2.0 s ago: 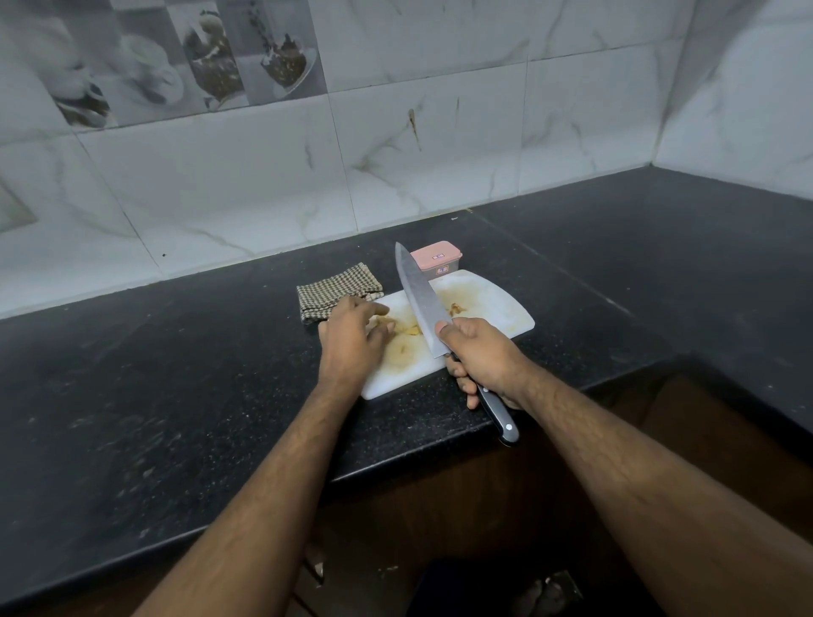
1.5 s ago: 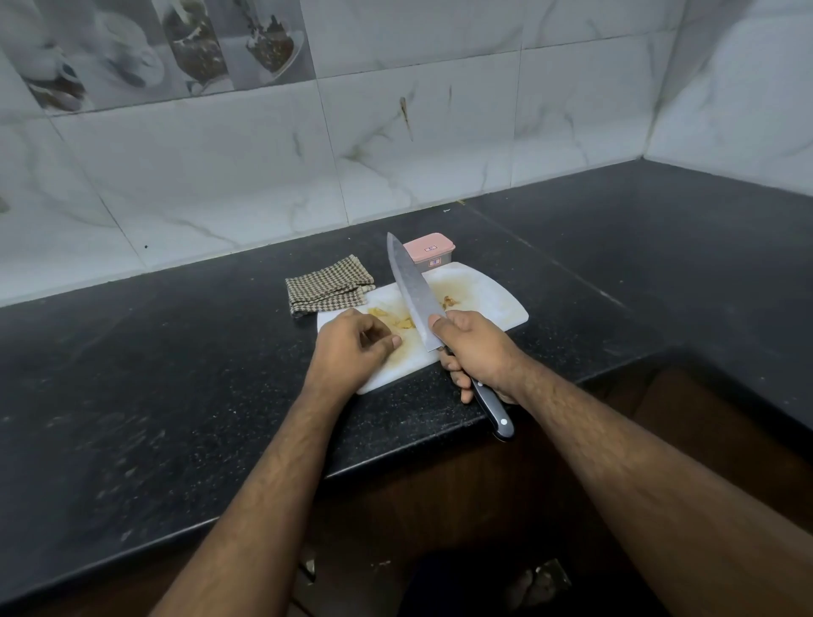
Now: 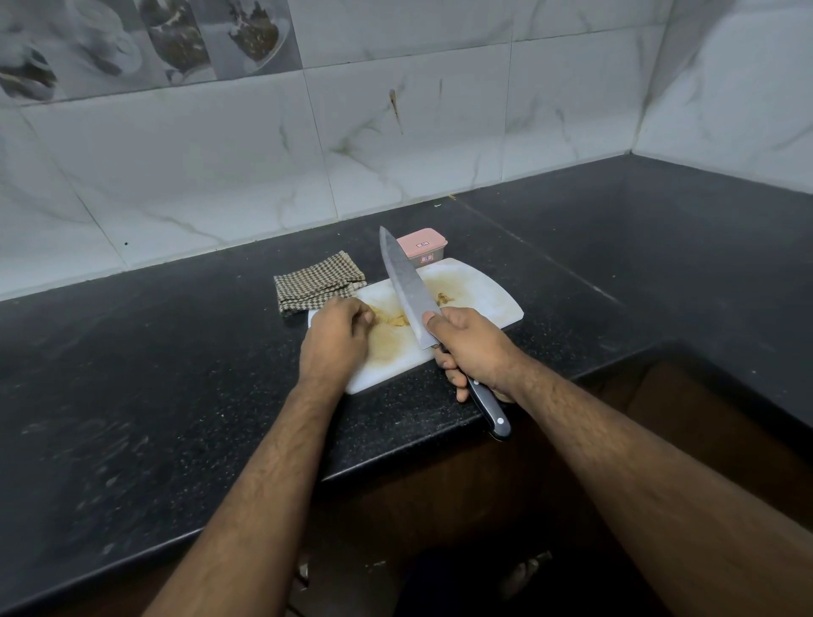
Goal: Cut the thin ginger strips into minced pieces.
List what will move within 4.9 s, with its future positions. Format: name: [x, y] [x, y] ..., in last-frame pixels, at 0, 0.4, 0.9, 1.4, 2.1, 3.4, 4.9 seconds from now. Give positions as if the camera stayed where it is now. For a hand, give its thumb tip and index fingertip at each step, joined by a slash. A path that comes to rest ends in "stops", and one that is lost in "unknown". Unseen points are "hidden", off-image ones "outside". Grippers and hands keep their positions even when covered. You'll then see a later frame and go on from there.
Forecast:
chef's knife with black handle: [427, 319] [439, 312] [441, 312] [431, 316] [443, 332] [429, 341] [423, 340]
bunch of thin ginger strips: [377, 317] [393, 323] [393, 329] [390, 332] [389, 335] [400, 343] [401, 343]
left hand: [369, 310]/[368, 318] [398, 323]/[392, 304] [396, 326]/[396, 320] [386, 331]/[391, 324] [388, 332]/[392, 329] [395, 339]/[393, 338] [396, 338]/[395, 338]
right hand: [424, 315]/[421, 336] [435, 304]/[429, 325] [437, 303]/[429, 323] [427, 312]/[426, 331] [440, 329]/[449, 344] [424, 339]/[440, 351] [417, 341]/[433, 346]

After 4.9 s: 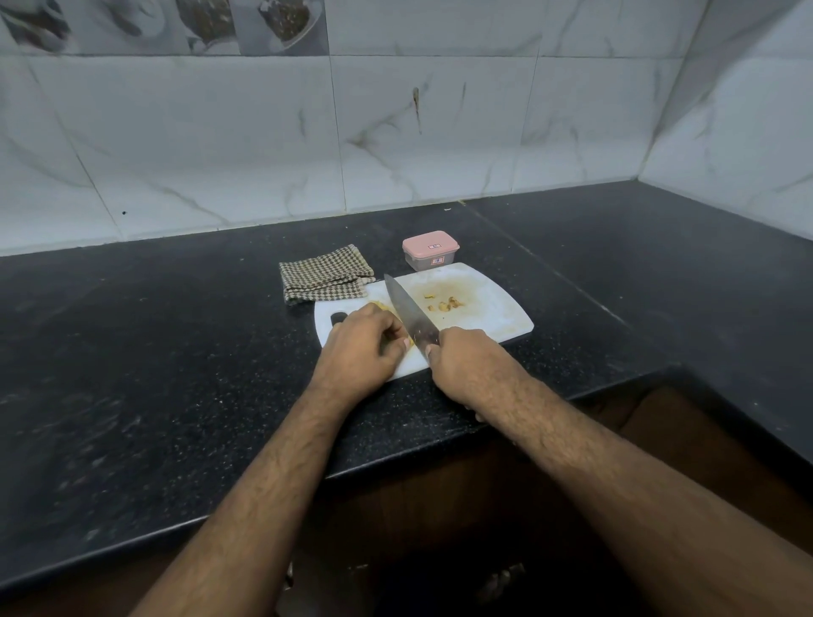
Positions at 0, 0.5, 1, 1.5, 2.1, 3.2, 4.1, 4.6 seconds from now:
right hand: [429, 343]/[443, 350] [432, 352]/[439, 347] [426, 342]/[437, 350] [430, 350]/[437, 349] [434, 355]/[437, 346] stops

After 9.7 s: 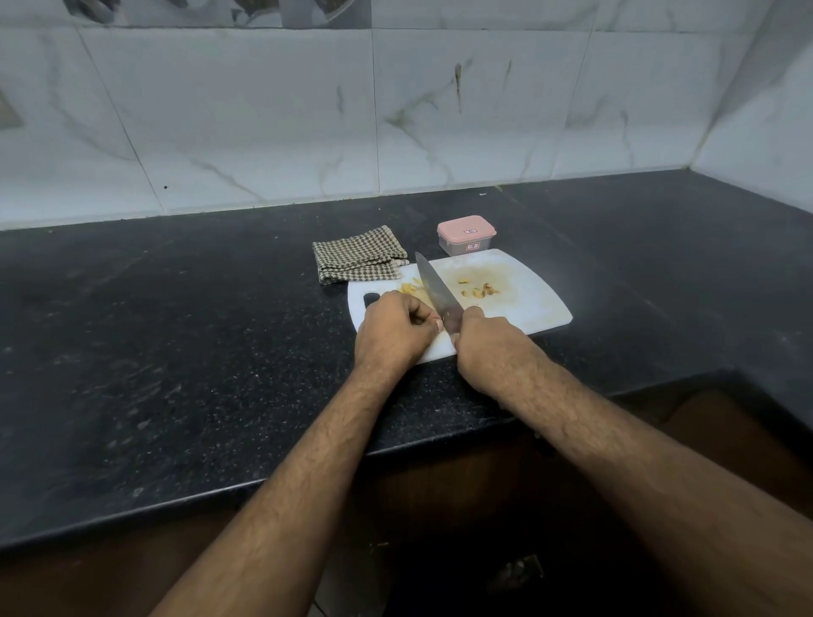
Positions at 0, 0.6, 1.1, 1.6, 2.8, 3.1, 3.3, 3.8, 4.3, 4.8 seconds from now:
chef's knife with black handle: [456, 321] [454, 320] [459, 326] [461, 329] [501, 317] stops
bunch of thin ginger strips: [442, 328] [441, 325] [409, 293] [408, 297] [440, 318] [439, 315] [430, 313] [425, 308] [427, 307] [432, 305]
left hand: [436, 322]/[435, 326] [432, 322]/[434, 326] [409, 291]/[395, 266] [397, 286]/[404, 289] [453, 323]/[450, 319] [445, 314]/[437, 311] [428, 305]/[428, 305] [412, 307]/[425, 304] [414, 301]/[427, 301] [425, 305]/[430, 297]
right hand: [465, 336]/[471, 326] [463, 331]/[470, 323] [459, 328]/[470, 330] [460, 329]/[468, 336] [492, 312]/[483, 321] stops

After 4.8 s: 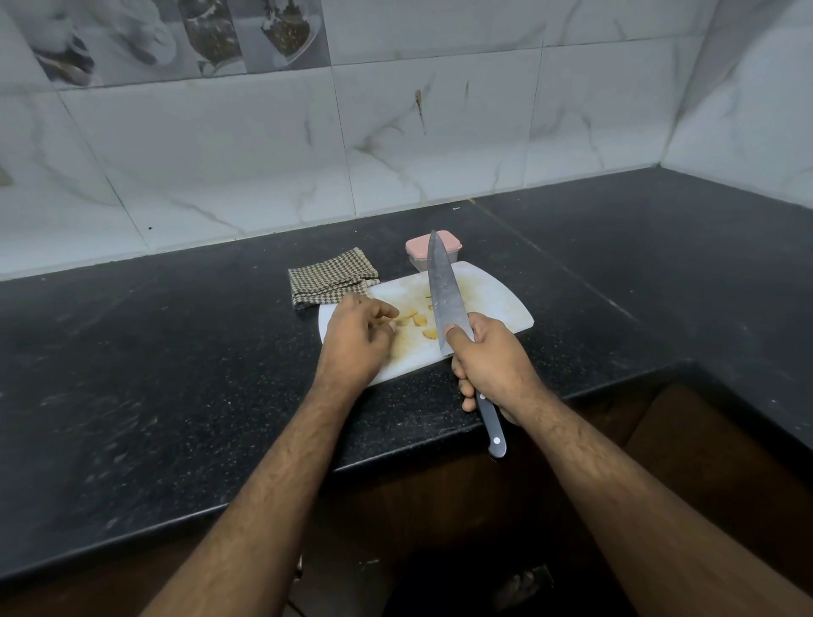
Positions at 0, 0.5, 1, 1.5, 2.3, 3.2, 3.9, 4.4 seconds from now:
bunch of thin ginger strips: [398, 322] [395, 323] [396, 318] [403, 319] [389, 316] hidden [409, 333] [407, 340]
left hand: [391, 322]/[395, 314] [398, 324]/[388, 330] [392, 301]/[389, 308] [402, 312]/[396, 314] [385, 308]/[383, 297] [431, 333]/[426, 327] [411, 330]/[411, 331] [399, 338]/[408, 325]

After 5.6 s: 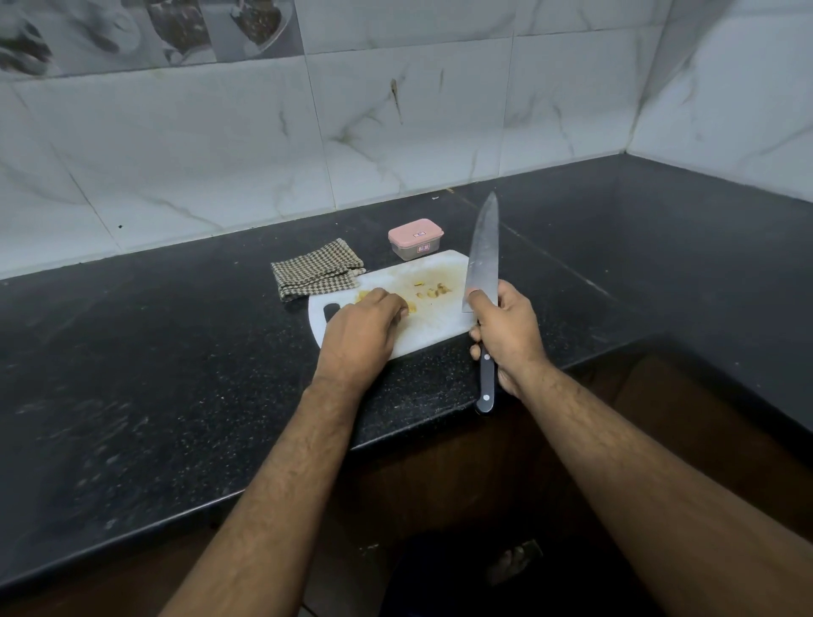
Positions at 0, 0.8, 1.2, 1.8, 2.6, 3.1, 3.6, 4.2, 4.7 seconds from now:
chef's knife with black handle: [481, 298] [460, 333] [458, 339] [405, 338] [388, 340] stops
white plastic cutting board: [409, 303] [401, 323] [395, 328] stops
left hand: [401, 307]/[400, 307] [362, 332]/[363, 337] [360, 343]/[374, 331] [368, 349]/[363, 354] [368, 351]/[362, 353] [371, 352]/[360, 357] [368, 349]/[360, 353] [369, 350]/[360, 356] [363, 347]/[356, 355]
right hand: [473, 292]/[466, 290] [457, 325]/[455, 327] [458, 339]/[451, 330] [404, 337]/[416, 346] [390, 343]/[399, 347] [389, 348]/[388, 344] [392, 348]/[404, 350] [387, 351]/[377, 343] [393, 347]/[402, 350]

